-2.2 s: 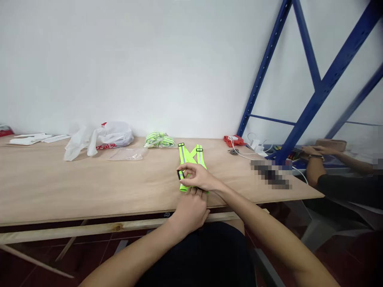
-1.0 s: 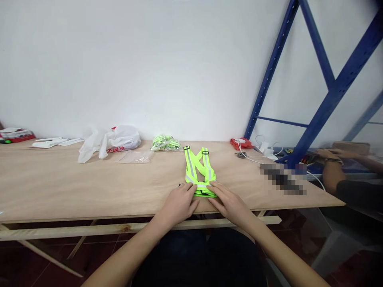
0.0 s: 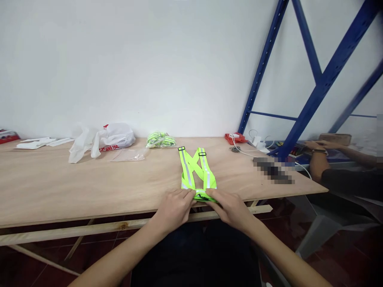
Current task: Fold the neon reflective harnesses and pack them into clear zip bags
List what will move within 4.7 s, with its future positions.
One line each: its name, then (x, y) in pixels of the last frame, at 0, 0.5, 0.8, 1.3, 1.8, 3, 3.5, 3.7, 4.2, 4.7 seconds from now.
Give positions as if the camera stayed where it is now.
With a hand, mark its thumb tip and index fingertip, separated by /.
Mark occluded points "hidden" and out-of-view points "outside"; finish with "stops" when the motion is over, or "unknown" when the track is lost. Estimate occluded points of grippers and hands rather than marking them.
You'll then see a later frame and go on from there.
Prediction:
neon reflective harness: (197, 175) (198, 171) (197, 170) (198, 181) (198, 176) (200, 179) (201, 187) (203, 194) (202, 181) (204, 181)
left hand: (193, 199)/(195, 197) (193, 175)/(194, 173) (195, 178)/(192, 181) (194, 199)/(193, 199) (194, 176)/(193, 171) (197, 175)/(192, 178) (200, 209)/(196, 194) (194, 208)/(198, 202) (199, 173)/(194, 176) (197, 169)/(195, 172)
right hand: (210, 200)/(202, 195) (205, 177)/(204, 176) (206, 182)/(204, 180) (211, 201)/(205, 196) (205, 177)/(202, 175) (205, 176)/(204, 175) (208, 205)/(205, 186) (218, 205)/(208, 195) (207, 174)/(204, 172) (207, 173)/(204, 172)

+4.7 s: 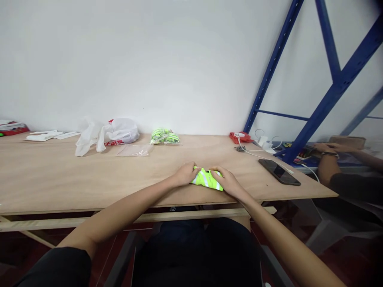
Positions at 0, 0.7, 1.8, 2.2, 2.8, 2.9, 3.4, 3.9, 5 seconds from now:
neon reflective harness: (208, 179) (207, 178) (204, 179) (208, 178) (216, 176) (216, 177) (216, 178) (216, 176) (215, 180)
left hand: (200, 167)/(198, 170) (205, 164)/(203, 165) (203, 160)/(202, 153) (204, 158)/(202, 154) (218, 180)/(214, 168) (218, 179)/(212, 170) (215, 179)/(212, 171) (216, 177)/(213, 170) (214, 183)/(213, 174)
right hand: (211, 171)/(208, 170) (205, 168)/(213, 161) (202, 171)/(203, 164) (205, 171)/(207, 165) (215, 174)/(216, 167) (215, 175)/(216, 166) (218, 184)/(220, 167) (218, 184)/(224, 163) (218, 187)/(214, 174)

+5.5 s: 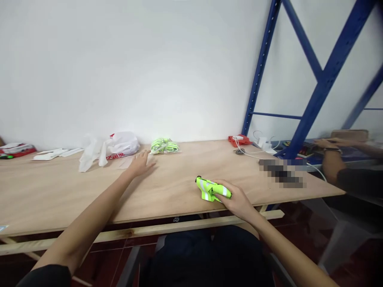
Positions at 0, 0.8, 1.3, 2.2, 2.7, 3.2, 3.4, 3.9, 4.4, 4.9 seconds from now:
neon reflective harness: (212, 190) (213, 188) (222, 186) (220, 184) (216, 187) (216, 190) (217, 189) (214, 190) (219, 189) (228, 181)
clear zip bag: (135, 163) (178, 173) (190, 174) (186, 186) (190, 190) (189, 186) (189, 184) (185, 180) (187, 178) (208, 184)
left hand: (158, 161)/(151, 151) (145, 147)/(147, 147) (185, 191)/(194, 173) (199, 200)/(208, 170) (206, 205)/(215, 174) (213, 208)/(223, 176) (216, 207)/(220, 173) (219, 203)/(219, 178) (211, 197)/(219, 185) (226, 196)/(230, 173)
right hand: (217, 193)/(210, 183) (216, 192)/(211, 181) (225, 189)/(220, 179) (233, 191)/(217, 185) (232, 193)/(212, 187) (224, 194)/(208, 190) (221, 192)/(207, 188) (221, 193)/(206, 188) (222, 190)/(217, 181) (228, 185)/(230, 165)

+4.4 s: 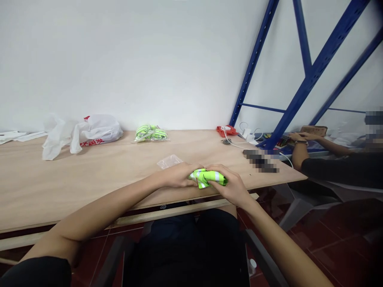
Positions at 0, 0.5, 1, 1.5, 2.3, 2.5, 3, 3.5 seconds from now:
neon reflective harness: (208, 178) (218, 170) (217, 171) (210, 163) (189, 169) (193, 167) (199, 175) (201, 175)
clear zip bag: (175, 167) (197, 174) (201, 174) (195, 170) (187, 169) (192, 164) (199, 170) (201, 170)
left hand: (199, 186)/(208, 173) (215, 185)/(219, 162) (218, 187)/(225, 154) (214, 171)/(217, 143) (206, 158)/(206, 137) (203, 145)/(199, 130) (199, 146)/(195, 151) (198, 147)/(195, 149)
right hand: (211, 179)/(206, 171) (217, 174)/(221, 155) (214, 178)/(217, 158) (221, 162)/(214, 149) (202, 166)/(194, 154) (213, 152)/(215, 140) (221, 152)/(220, 156) (220, 152)/(220, 155)

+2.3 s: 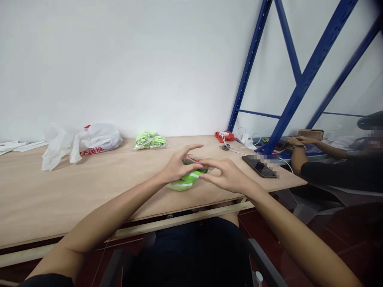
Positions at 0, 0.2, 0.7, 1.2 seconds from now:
neon reflective harness: (187, 178) (192, 175) (198, 182) (200, 182)
clear zip bag: (186, 177) (191, 172) (198, 178) (200, 178)
left hand: (204, 166)/(204, 145) (201, 153)/(197, 138) (197, 154)/(194, 159) (196, 155)/(193, 157)
right hand: (200, 174)/(192, 162) (211, 160)/(213, 148) (218, 160)/(218, 163) (218, 159)/(218, 162)

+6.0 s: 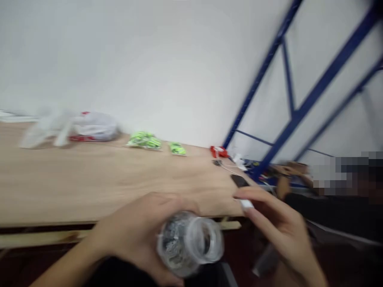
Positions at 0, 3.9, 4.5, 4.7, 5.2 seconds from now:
clear plastic water bottle: hidden (170, 190) (147, 175) (147, 176) (144, 177)

